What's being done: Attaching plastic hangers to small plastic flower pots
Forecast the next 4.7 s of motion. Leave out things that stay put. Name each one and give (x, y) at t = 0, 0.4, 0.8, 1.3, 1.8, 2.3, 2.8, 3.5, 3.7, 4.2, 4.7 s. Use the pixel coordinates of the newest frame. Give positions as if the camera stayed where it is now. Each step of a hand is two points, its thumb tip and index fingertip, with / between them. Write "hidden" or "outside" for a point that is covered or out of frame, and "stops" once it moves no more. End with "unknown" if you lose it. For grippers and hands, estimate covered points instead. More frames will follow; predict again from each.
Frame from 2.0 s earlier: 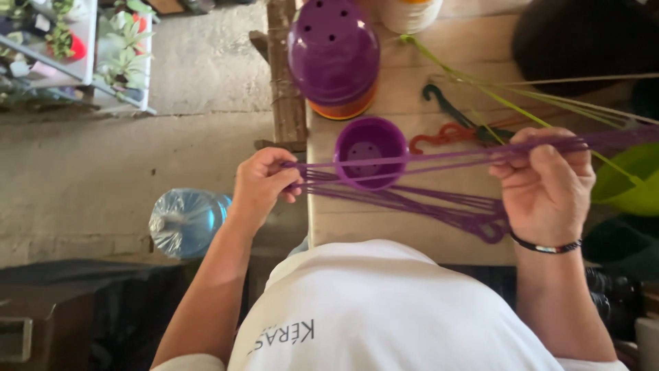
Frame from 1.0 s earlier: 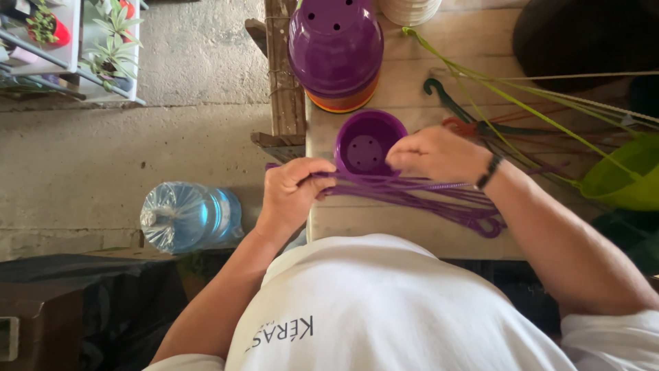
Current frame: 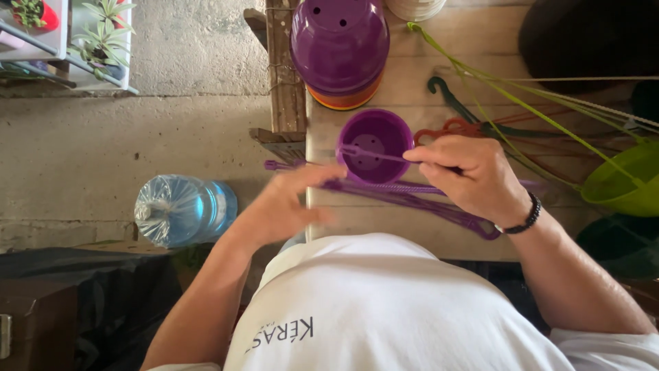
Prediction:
small purple plastic flower pot: (375, 146) (375, 146) (375, 146) (377, 149) (387, 137) (407, 148) (409, 188) (410, 174) (407, 180) (395, 176) (399, 169)
purple three-strand plastic hanger: (453, 180) (448, 197) (465, 193) (509, 201) (527, 190) (550, 188) (554, 190) (552, 195) (553, 198) (564, 200) (568, 200)
left hand: (335, 215)/(345, 170) (365, 174)/(367, 153) (383, 185)/(384, 167) (361, 126)/(355, 117) (351, 121)/(349, 112) (368, 140)/(381, 111) (411, 168)/(446, 129) (408, 172)/(426, 113) (402, 169)/(429, 117) (361, 169)/(425, 121) (403, 160)/(429, 131)
right hand: (420, 165)/(406, 153) (429, 183)/(414, 167) (395, 184)/(387, 170) (425, 188)/(408, 179) (443, 164)/(430, 153) (454, 150)/(452, 142) (447, 160)/(444, 155) (451, 150)/(448, 141) (444, 156)/(445, 149) (449, 164)/(449, 154) (458, 158)/(459, 148)

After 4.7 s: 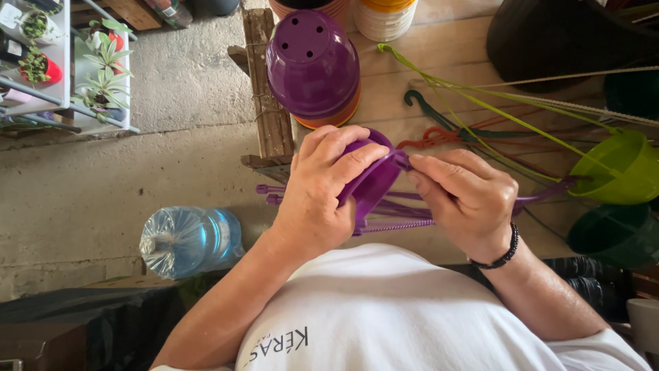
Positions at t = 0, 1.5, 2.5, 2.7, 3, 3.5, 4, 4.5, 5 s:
small purple plastic flower pot: (366, 185) (364, 182) (362, 174) (361, 172) (363, 169) (351, 163) (318, 153) (290, 152) (295, 158)
purple three-strand plastic hanger: (515, 200) (508, 197) (499, 190) (496, 188) (493, 179) (486, 170) (450, 171) (398, 178) (416, 184)
left hand: (364, 177)/(381, 149) (351, 196)/(381, 151) (358, 195)/(379, 146) (357, 191)/(377, 143) (361, 184)/(378, 135) (340, 177)/(364, 135) (316, 162)/(336, 127) (286, 163)/(308, 122) (290, 169)/(313, 129)
right hand: (414, 170)/(414, 161) (412, 170)/(409, 165) (409, 163)/(405, 161) (406, 162)/(402, 159) (404, 154)/(403, 153) (391, 148)/(386, 143) (366, 141)/(360, 141) (339, 139)/(327, 139) (339, 145)/(332, 142)

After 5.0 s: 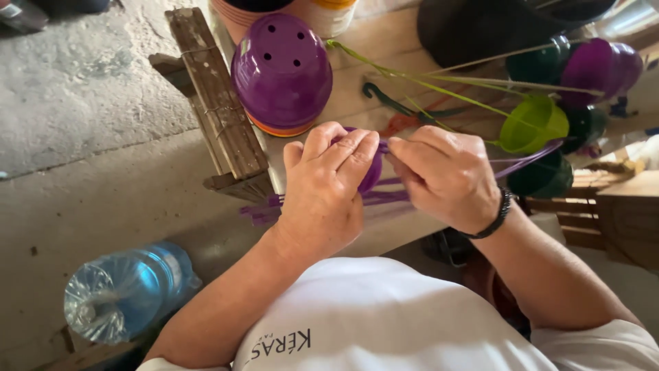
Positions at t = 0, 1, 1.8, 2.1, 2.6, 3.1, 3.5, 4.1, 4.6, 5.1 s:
small purple plastic flower pot: (360, 168) (429, 178) (405, 162) (388, 171) (368, 180) (364, 163) (353, 165) stops
purple three-strand plastic hanger: (498, 169) (600, 177) (543, 117) (564, 121) (556, 148) (548, 113) (563, 85) (568, 64) (563, 68) (514, 114)
left hand: (347, 181)/(374, 135) (405, 186)/(451, 140) (372, 168)/(404, 120) (360, 174)/(382, 131) (341, 179)/(357, 138) (351, 156)/(341, 121) (408, 186)/(414, 174) (409, 199)/(407, 192) (374, 173)/(379, 163) (336, 170)/(341, 166)
right hand: (398, 147)/(392, 145) (485, 159)/(475, 157) (497, 171)/(482, 117) (507, 148)/(495, 141) (473, 162)/(465, 161) (452, 158)/(451, 159) (438, 163)/(434, 163) (438, 181)/(428, 173) (456, 168)/(449, 166) (445, 161)/(443, 158)

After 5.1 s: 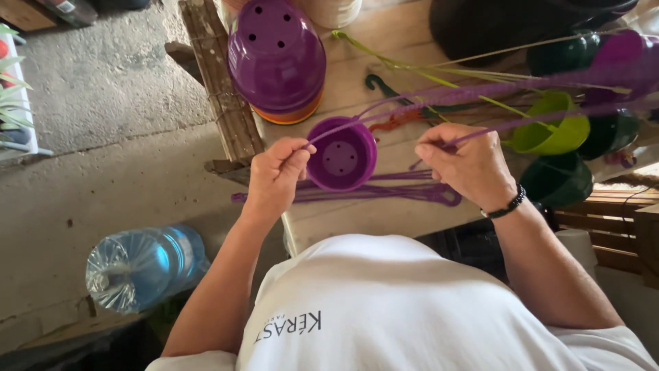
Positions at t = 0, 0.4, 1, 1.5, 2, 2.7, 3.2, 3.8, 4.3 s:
small purple plastic flower pot: (341, 154) (341, 154) (341, 154) (341, 154) (357, 162) (380, 192) (385, 180) (387, 171) (389, 176)
purple three-strand plastic hanger: (494, 101) (446, 65) (369, 50) (389, 63) (437, 45) (551, 168) (541, 258) (542, 280) (540, 288)
left hand: (307, 152)/(314, 150) (305, 150)/(314, 149) (318, 164)/(323, 159) (340, 172)/(345, 170) (322, 141)/(331, 139) (394, 179)/(393, 116) (372, 183)/(403, 134) (374, 185)/(410, 136) (383, 183)/(414, 144)
right hand: (423, 151)/(421, 147) (412, 162)/(414, 158) (382, 170)/(384, 166) (351, 165)/(364, 168) (387, 145)/(388, 144) (402, 155)/(400, 143) (431, 141)/(434, 137) (440, 152)/(458, 148) (439, 162)/(446, 148)

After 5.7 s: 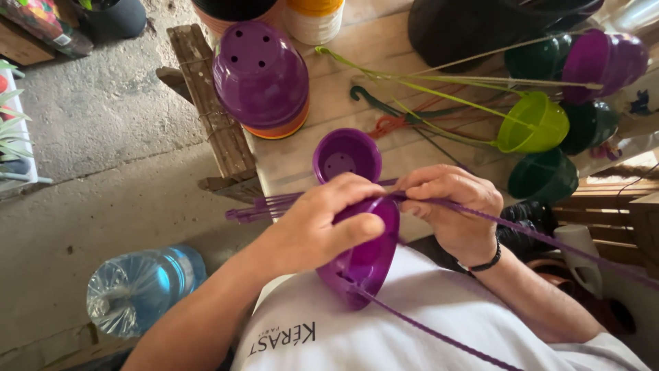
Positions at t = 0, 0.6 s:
small purple plastic flower pot: (359, 250) (371, 200)
left hand: (377, 222)/(386, 197) (350, 205)/(381, 150)
right hand: (403, 207)/(413, 198) (418, 179)/(430, 174)

